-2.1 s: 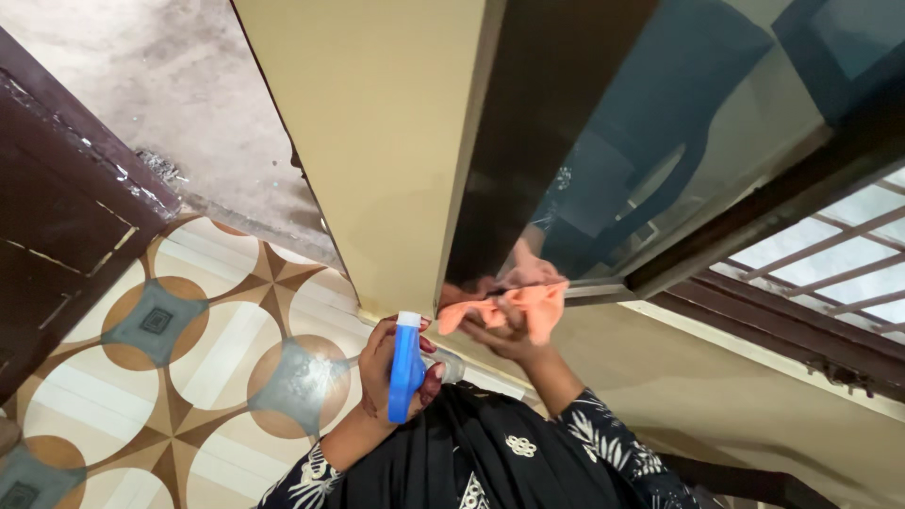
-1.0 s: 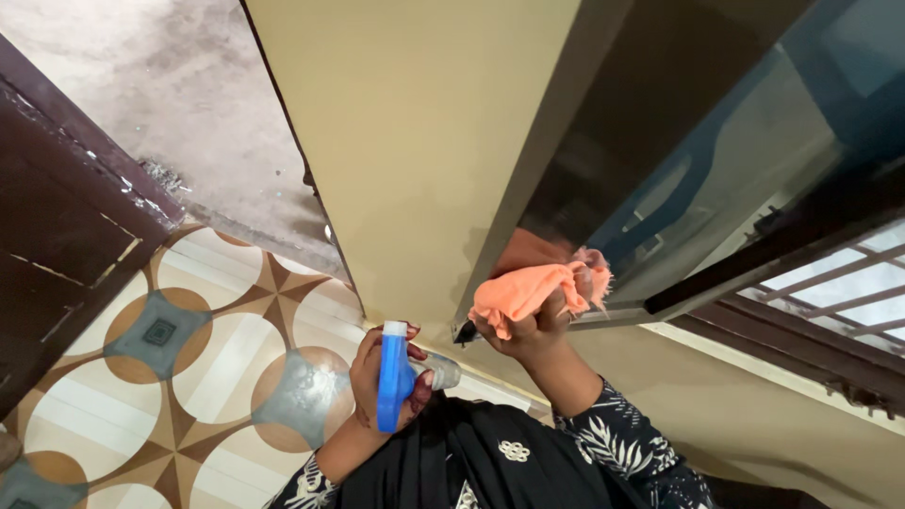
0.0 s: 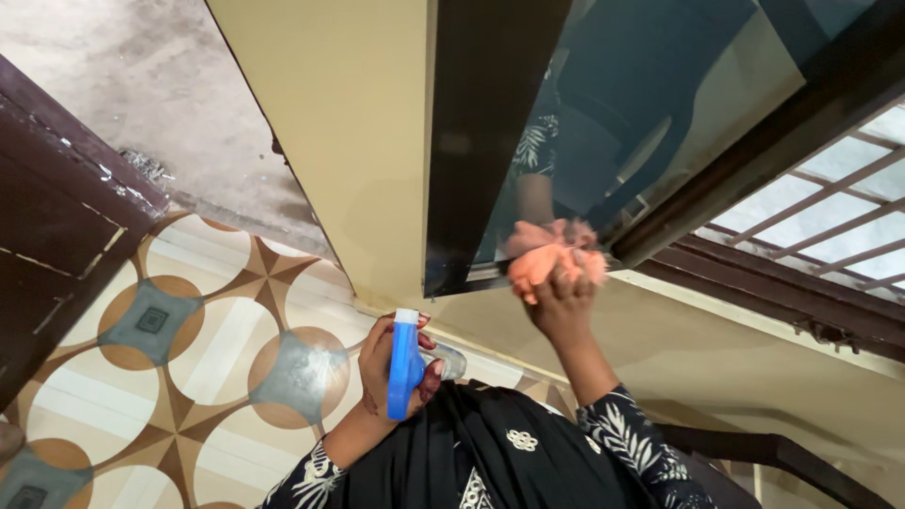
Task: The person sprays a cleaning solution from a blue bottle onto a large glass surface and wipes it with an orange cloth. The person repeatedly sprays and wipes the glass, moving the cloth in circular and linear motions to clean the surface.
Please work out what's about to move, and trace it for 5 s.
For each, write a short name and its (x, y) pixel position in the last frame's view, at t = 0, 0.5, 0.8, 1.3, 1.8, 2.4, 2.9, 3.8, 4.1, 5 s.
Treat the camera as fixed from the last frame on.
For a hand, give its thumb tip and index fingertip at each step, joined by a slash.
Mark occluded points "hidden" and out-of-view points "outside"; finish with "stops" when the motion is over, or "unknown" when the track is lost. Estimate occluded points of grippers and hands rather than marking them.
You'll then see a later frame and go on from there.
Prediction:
spray bottle with blue trigger head: (410, 365) (411, 363) (419, 360) (419, 365) (436, 371) (483, 370) (495, 343) (489, 351) (486, 357) (460, 381)
orange cloth: (554, 267) (544, 265) (571, 278) (665, 282) (666, 265) (641, 290) (657, 297) (668, 287) (646, 294) (527, 290)
dark-framed glass window panel: (608, 134) (636, 140) (636, 154) (626, 161) (561, 154) (548, 146) (593, 138) (611, 154) (570, 153) (574, 148)
left hand: (440, 355)/(422, 328) (441, 355)/(422, 325) (449, 356)/(432, 328) (451, 363)/(435, 336) (465, 366)/(451, 337) (511, 369)/(501, 340) (523, 347)/(515, 316) (511, 354)/(507, 322) (513, 360)/(505, 326) (487, 382)/(475, 351)
right hand: (520, 280)/(538, 264) (501, 280)/(505, 266) (525, 283)/(529, 275) (622, 271)/(633, 273) (626, 267)/(641, 248) (605, 290)/(616, 267) (623, 289)/(638, 276) (636, 288)/(650, 272) (620, 291)/(632, 271) (506, 310)/(506, 279)

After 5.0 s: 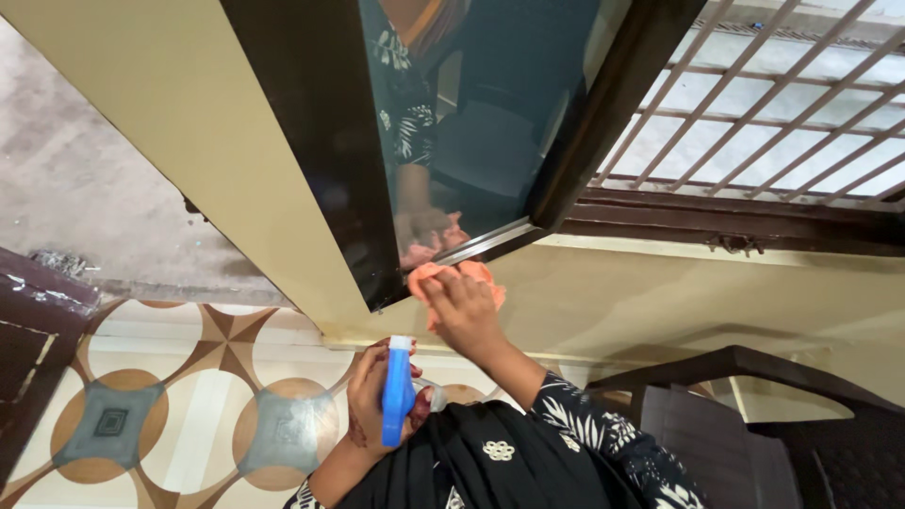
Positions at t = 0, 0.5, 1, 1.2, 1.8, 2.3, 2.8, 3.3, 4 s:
spray bottle with blue trigger head: (402, 392) (417, 380) (411, 379) (412, 378) (400, 385) (398, 391) (399, 388) (387, 379) (386, 371)
orange cloth: (455, 281) (624, 209) (600, 221) (596, 226) (501, 280) (507, 278) (608, 236) (586, 228) (498, 250)
dark-framed glass window panel: (460, 134) (456, 141) (434, 140) (434, 143) (446, 141) (434, 149) (451, 143) (473, 136) (458, 139)
left hand: (429, 384)/(410, 358) (443, 373)/(426, 352) (437, 373)/(421, 348) (438, 371)/(422, 350) (428, 378)/(407, 347) (425, 383)/(407, 359) (425, 381)/(408, 353) (414, 369)/(395, 346) (413, 363)/(396, 341)
right hand: (442, 307)/(431, 277) (624, 223)/(660, 200) (576, 242)/(608, 199) (575, 244)/(608, 211) (460, 299)/(472, 278) (486, 290)/(479, 277) (603, 256)/(650, 236) (543, 247)/(591, 227) (467, 274)/(469, 259)

